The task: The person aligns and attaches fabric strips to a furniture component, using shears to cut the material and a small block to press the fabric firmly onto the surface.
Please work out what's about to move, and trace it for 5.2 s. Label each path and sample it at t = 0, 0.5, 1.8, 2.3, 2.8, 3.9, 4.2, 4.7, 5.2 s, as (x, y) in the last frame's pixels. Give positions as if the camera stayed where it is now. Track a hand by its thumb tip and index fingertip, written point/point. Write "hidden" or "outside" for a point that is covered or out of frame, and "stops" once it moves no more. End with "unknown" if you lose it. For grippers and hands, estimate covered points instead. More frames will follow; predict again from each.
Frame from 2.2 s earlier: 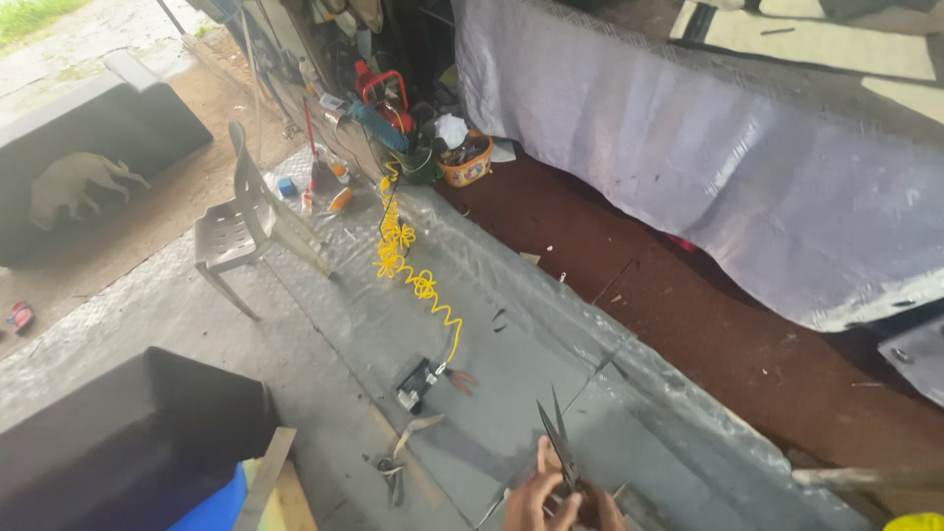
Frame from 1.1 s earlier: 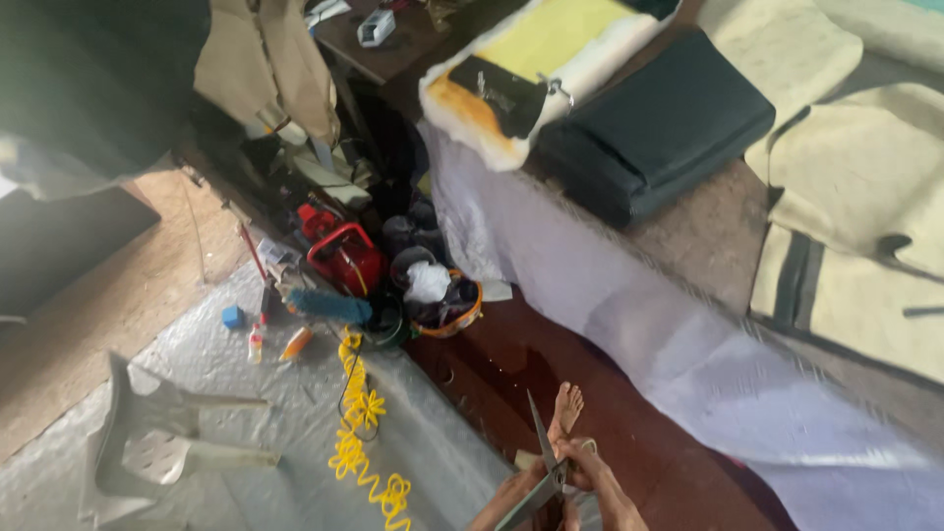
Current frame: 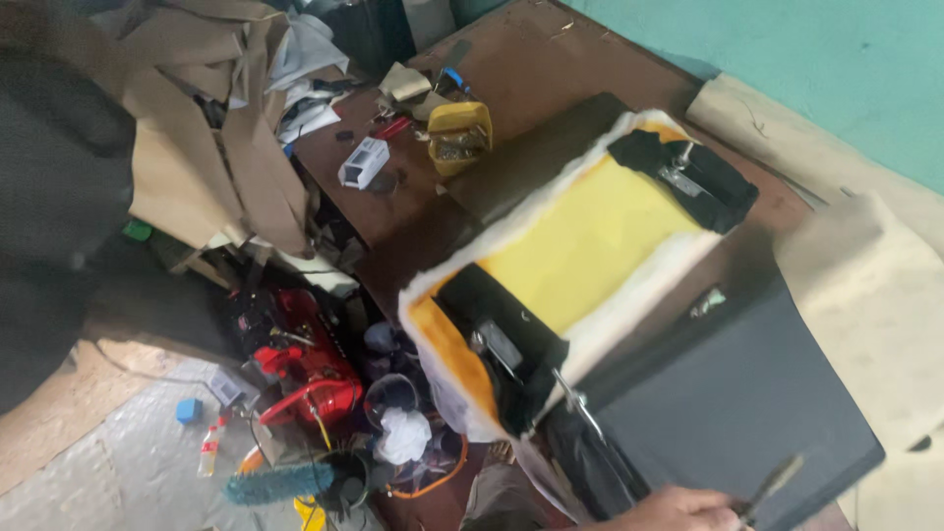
large metal shears: (755, 504) hidden outside outside outside outside outside outside outside
left hand: (701, 518)/(707, 521) (502, 406)/(501, 408) (636, 389)/(658, 365) outside outside outside unknown
right hand: (730, 482)/(713, 465) (699, 338)/(684, 337) outside outside outside unknown

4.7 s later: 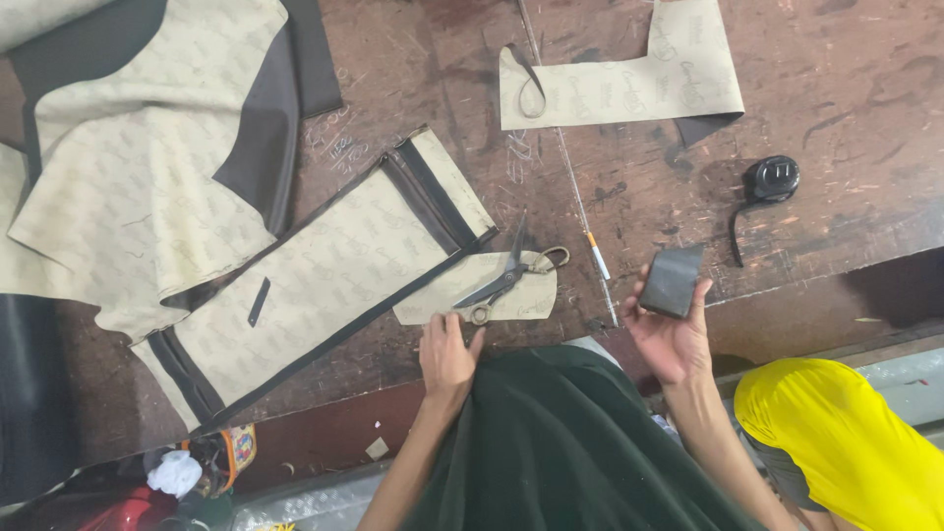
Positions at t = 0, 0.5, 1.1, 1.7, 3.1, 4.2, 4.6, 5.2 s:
large metal shears: (509, 277) (520, 274) (529, 255) (553, 261) (491, 328) (469, 353) stops
small dark gray sharpening block: (671, 282) (644, 295) (672, 297) (675, 296) (589, 316) (539, 332) (524, 349) (545, 335)
left hand: (479, 330)/(459, 322) (488, 316)/(471, 311) (485, 267)/(505, 280) (516, 271)/(547, 267) (504, 322)/(511, 333) (500, 338)/(501, 352) stops
right hand: (715, 281)/(656, 266) (682, 291)/(633, 281) (712, 295)/(660, 282) (716, 295)/(663, 282) (610, 311)/(594, 303) (531, 348)/(541, 316) (521, 362)/(527, 328) (537, 349)/(546, 321)

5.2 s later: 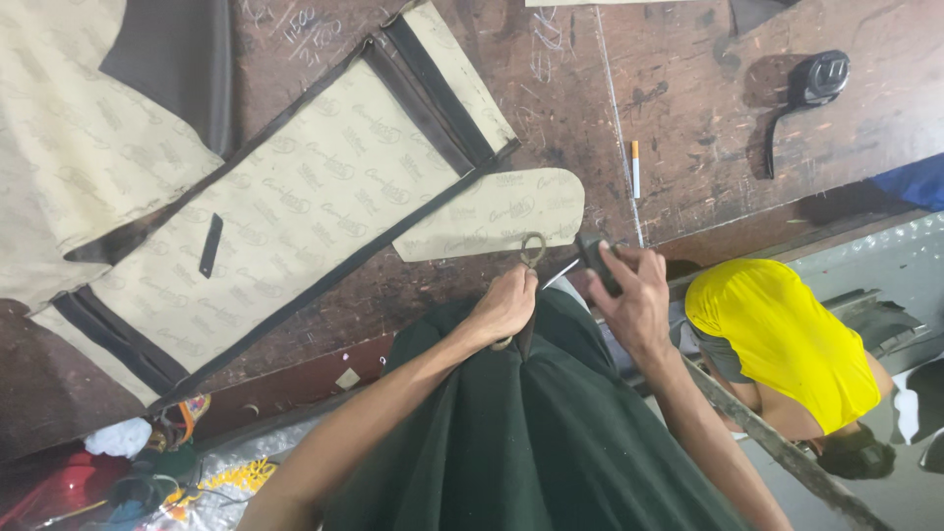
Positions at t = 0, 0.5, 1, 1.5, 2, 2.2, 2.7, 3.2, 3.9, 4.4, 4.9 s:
small dark gray sharpening block: (597, 263) (588, 266) (566, 288) (576, 283) (601, 268) (589, 272) (598, 262) (590, 265) (581, 277) (561, 293) (575, 285)
right hand: (586, 279)/(599, 247) (579, 285)/(592, 250) (568, 303)/(574, 269) (572, 297)/(579, 263) (582, 284)/(599, 253) (582, 292)/(590, 258) (588, 282)/(601, 255) (582, 284)/(594, 256) (576, 291)/(587, 260) (563, 306)/(570, 273) (570, 298)/(579, 268)

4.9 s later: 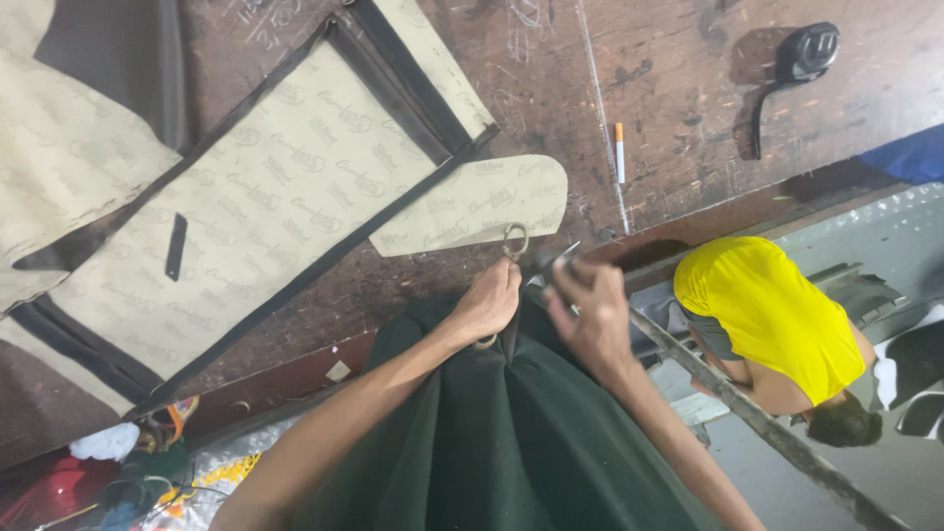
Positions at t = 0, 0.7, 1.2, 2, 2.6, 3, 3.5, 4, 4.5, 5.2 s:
large metal shears: (516, 289) (518, 289) (518, 290) (516, 291) (518, 288) (516, 294) (517, 293) (513, 290) (519, 245) (515, 218)
small dark gray sharpening block: (556, 277) (565, 266) (583, 248) (553, 276) (571, 265) (575, 258) (582, 254) (576, 254) (727, 159) (715, 144)
left hand: (516, 266)/(515, 272) (517, 265)/(514, 274) (516, 263)/(513, 274) (515, 265)/(512, 276) (516, 267)/(513, 278) (514, 266)/(511, 278) (515, 269)/(512, 279) (514, 269)/(512, 277) (512, 231)/(514, 243) (486, 205)/(508, 198)
right hand: (552, 290)/(560, 259) (563, 282)/(569, 253) (572, 270)/(586, 241) (554, 289)/(563, 259) (565, 281)/(570, 252) (567, 279)/(578, 250) (569, 274)/(581, 247) (566, 275)/(575, 251) (710, 175)/(752, 143) (619, 224)/(618, 200)

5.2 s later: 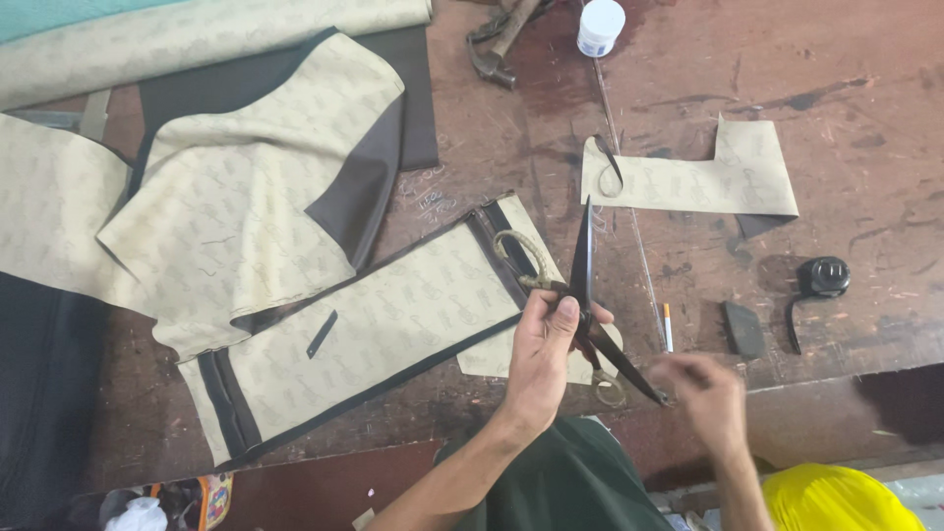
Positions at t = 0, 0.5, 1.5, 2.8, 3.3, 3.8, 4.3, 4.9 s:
large metal shears: (583, 314) (583, 408) (571, 384) (569, 401) stops
small dark gray sharpening block: (743, 329) (743, 329) (754, 321) (607, 382) (593, 384) (584, 392) (598, 384) (604, 381)
left hand: (568, 301)/(580, 305) (556, 384)/(577, 381) (570, 377)/(582, 376) (566, 394)/(566, 388) stops
right hand: (667, 374)/(666, 356) (635, 413)/(618, 399) (744, 327)/(768, 307) (605, 397)/(611, 366) (595, 402)/(596, 371) (597, 399)/(596, 371) (603, 397)/(602, 371) (603, 396)/(605, 369)

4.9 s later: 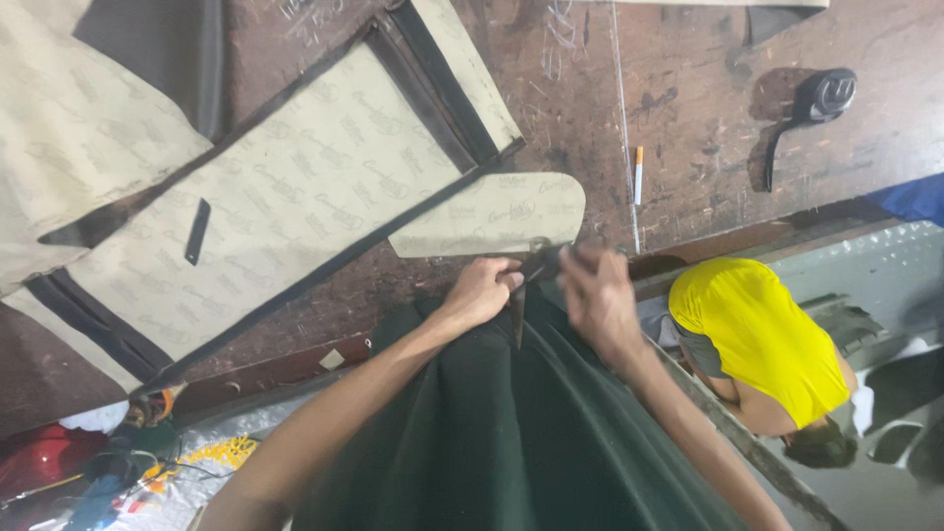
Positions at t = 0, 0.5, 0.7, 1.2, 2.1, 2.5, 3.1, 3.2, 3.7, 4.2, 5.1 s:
large metal shears: (522, 279) (526, 283) (524, 282) (525, 282) (524, 287) (526, 285) (526, 284) (525, 279) (525, 287) (525, 281) (514, 253)
small dark gray sharpening block: (565, 261) (549, 277) (561, 268) (549, 275) (545, 285) (560, 275) (573, 256) (559, 267) (545, 285) (562, 271) (850, 145)
left hand: (520, 280)/(519, 270) (523, 278)/(522, 269) (521, 282)/(522, 274) (521, 276)/(523, 266) (522, 281)/(522, 271) (523, 284)/(523, 271) (522, 278)/(521, 268) (521, 279)/(521, 271) (522, 280)/(522, 270) (524, 279)/(523, 268) (513, 249)/(525, 235)
right hand: (565, 279)/(568, 250) (569, 283)/(567, 254) (569, 277)/(569, 249) (564, 284)/(563, 255) (560, 292)/(559, 263) (568, 282)/(568, 254) (568, 280)/(567, 252) (566, 277)/(565, 248) (563, 289)/(563, 261) (565, 282)/(565, 254) (845, 143)/(887, 128)

